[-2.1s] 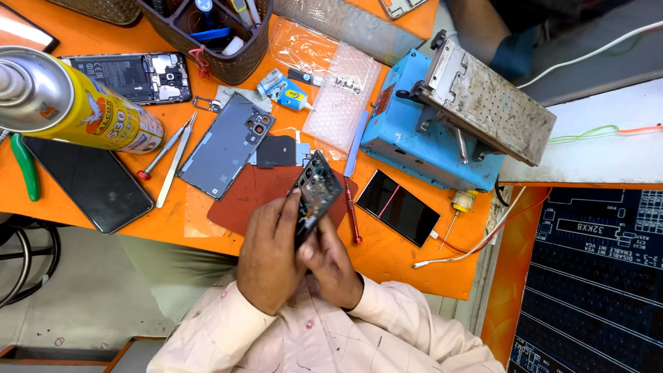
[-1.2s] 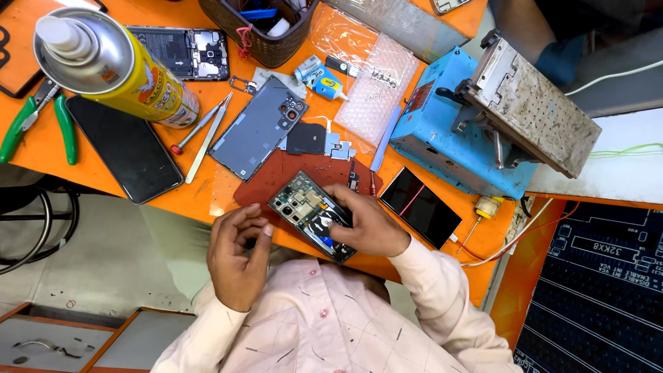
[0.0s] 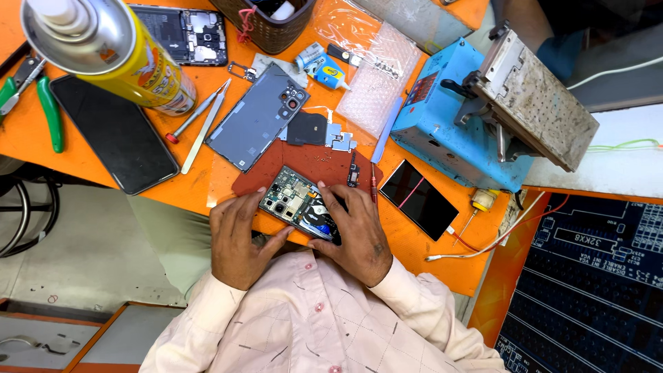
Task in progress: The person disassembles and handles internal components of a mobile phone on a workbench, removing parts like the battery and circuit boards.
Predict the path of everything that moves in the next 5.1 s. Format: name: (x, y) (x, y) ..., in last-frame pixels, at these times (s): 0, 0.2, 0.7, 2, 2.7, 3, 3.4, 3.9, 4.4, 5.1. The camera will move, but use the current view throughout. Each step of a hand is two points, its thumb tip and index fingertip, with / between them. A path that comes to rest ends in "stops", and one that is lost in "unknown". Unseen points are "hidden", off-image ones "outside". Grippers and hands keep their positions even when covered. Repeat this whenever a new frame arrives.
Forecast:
opened phone with exposed circuit board: (305, 206) (306, 206) (307, 210) (309, 210) (318, 205) stops
small black speaker module: (353, 174) (353, 174) (353, 174) (353, 174) (354, 174) (355, 173) (360, 190) (338, 227) (327, 224) (332, 233)
left hand: (289, 228)/(260, 189) (290, 228)/(260, 190) (292, 227)/(262, 193) (287, 223)/(270, 208) (286, 221)/(267, 210) (287, 222)/(266, 211) (290, 236)/(262, 217) (322, 249)/(325, 236) (309, 242)/(306, 232) (322, 251)/(319, 231)
right hand: (312, 248)/(322, 183) (313, 245)/(325, 193) (308, 228)/(313, 196) (315, 195)/(315, 184) (350, 190)/(363, 168) (349, 189)/(363, 168) (357, 191)/(368, 184) (337, 243)/(344, 236) (348, 221)/(365, 192) (345, 231)/(343, 221)

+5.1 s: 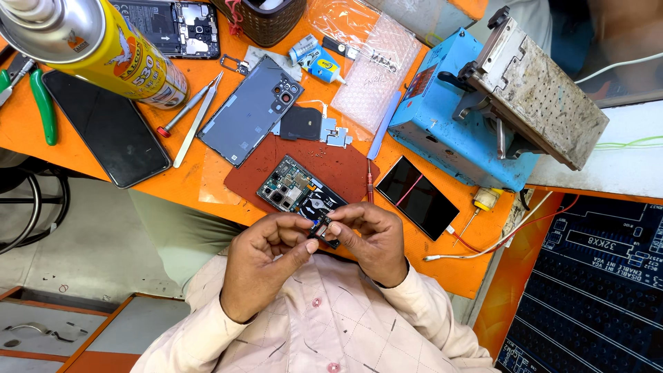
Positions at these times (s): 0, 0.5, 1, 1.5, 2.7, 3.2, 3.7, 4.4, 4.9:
small black speaker module: (320, 229) (320, 231) (315, 229) (322, 221) (204, 184) (259, 192) (132, 179) (229, 187) (340, 150)
left hand: (311, 247)/(308, 227) (309, 246)/(304, 231) (311, 242)/(299, 223) (313, 237)/(309, 222) (217, 204)/(187, 195) (261, 213)/(217, 184) (135, 201)/(45, 168) (232, 199)/(194, 171) (335, 166)/(334, 156)
right hand: (336, 228)/(334, 218) (335, 233)/(332, 220) (333, 231)/(333, 214) (338, 221)/(338, 206) (359, 210)/(359, 202) (314, 231)/(312, 202) (312, 224)/(312, 190) (329, 224)/(326, 210) (343, 215)/(346, 206)

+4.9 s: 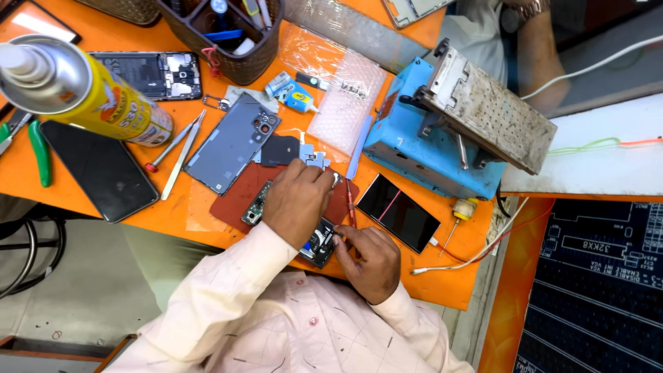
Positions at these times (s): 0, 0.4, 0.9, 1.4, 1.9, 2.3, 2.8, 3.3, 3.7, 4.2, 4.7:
small black speaker module: (335, 178) (351, 181) (350, 188) stops
left hand: (329, 193)/(328, 184) (350, 196)/(347, 185) (270, 264)/(262, 248) (289, 271)/(284, 250) (287, 263)/(285, 237) stops
right hand: (336, 238)/(340, 230) (326, 253)/(342, 227) (310, 265)/(335, 209) (295, 273)/(331, 219) (322, 242)/(333, 220) (319, 227)/(321, 219) (325, 232)/(316, 221) (324, 230)/(317, 222) (317, 227)/(319, 218) (315, 230)/(316, 221) (316, 229)/(316, 223)

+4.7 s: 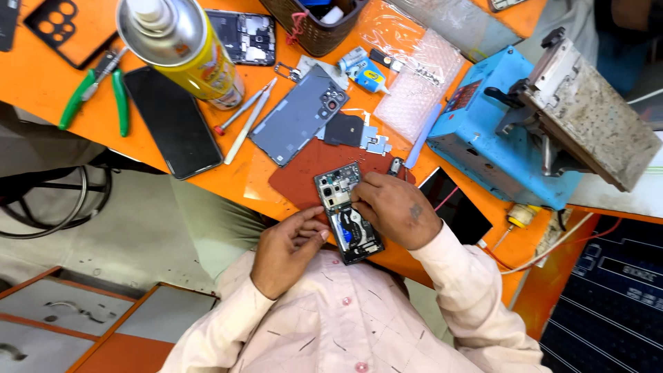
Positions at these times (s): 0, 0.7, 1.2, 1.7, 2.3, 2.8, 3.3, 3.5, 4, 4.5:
right hand: (357, 208)/(358, 202) (348, 216)/(346, 206) (346, 212)/(347, 205) (337, 217)/(339, 207) (337, 214)/(339, 206) (359, 224)/(361, 217) (357, 191)/(358, 182) (358, 190)/(356, 184) (353, 186)/(357, 185) (354, 184)/(355, 181)

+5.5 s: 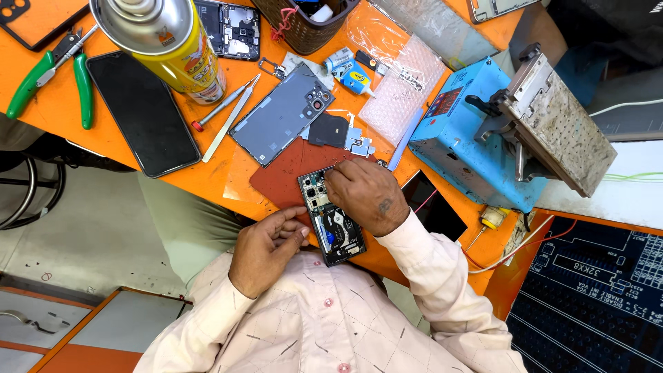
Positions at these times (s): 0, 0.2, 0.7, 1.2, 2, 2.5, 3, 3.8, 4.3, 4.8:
left hand: (303, 233)/(305, 209) (302, 233)/(304, 208) (303, 232)/(304, 208) (302, 233)/(304, 209) (300, 231)/(299, 208) (328, 192)/(322, 183) (327, 189)/(326, 181) (314, 145)/(310, 138) (296, 208)/(292, 180) (298, 208)/(297, 177)
right hand: (326, 184)/(330, 178) (324, 184)/(330, 176) (323, 188)/(329, 179) (326, 186)/(336, 185) (335, 188)/(334, 176) (355, 199)/(355, 185) (369, 208)/(368, 197) (345, 199)/(340, 179) (337, 197)/(332, 178) (337, 194)/(332, 179)

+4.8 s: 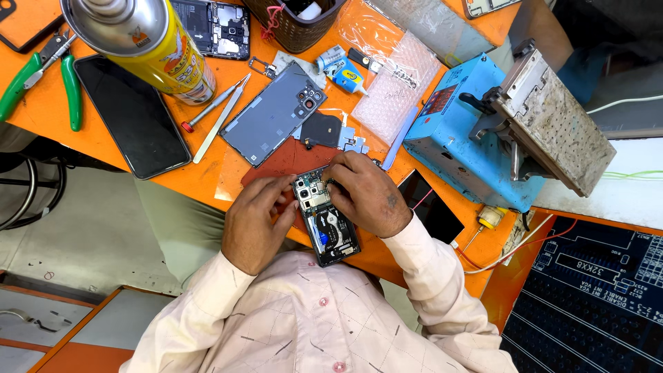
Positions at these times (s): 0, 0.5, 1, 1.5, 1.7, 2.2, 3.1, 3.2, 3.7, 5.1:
opened phone with exposed circuit board: (325, 216) (328, 217) (327, 215) (328, 217) (328, 219) (322, 214) (322, 218) (322, 217) (315, 220) (329, 236)
left hand: (293, 208)/(292, 176) (293, 200)/(295, 179) (290, 199)/(290, 180) (294, 198)/(294, 184) (295, 198)/(294, 183) (294, 251)/(289, 237) (312, 260)/(296, 228) (311, 258)/(294, 223) (320, 229)/(311, 213) (327, 255)/(316, 236)
right hand: (332, 193)/(327, 178) (334, 195)/(326, 175) (353, 202)/(351, 186) (342, 211)/(344, 187) (340, 210)/(344, 186) (341, 236)/(349, 213) (334, 223)/(352, 186) (336, 222)/(351, 186) (343, 215)/(347, 187) (354, 218)/(348, 209)

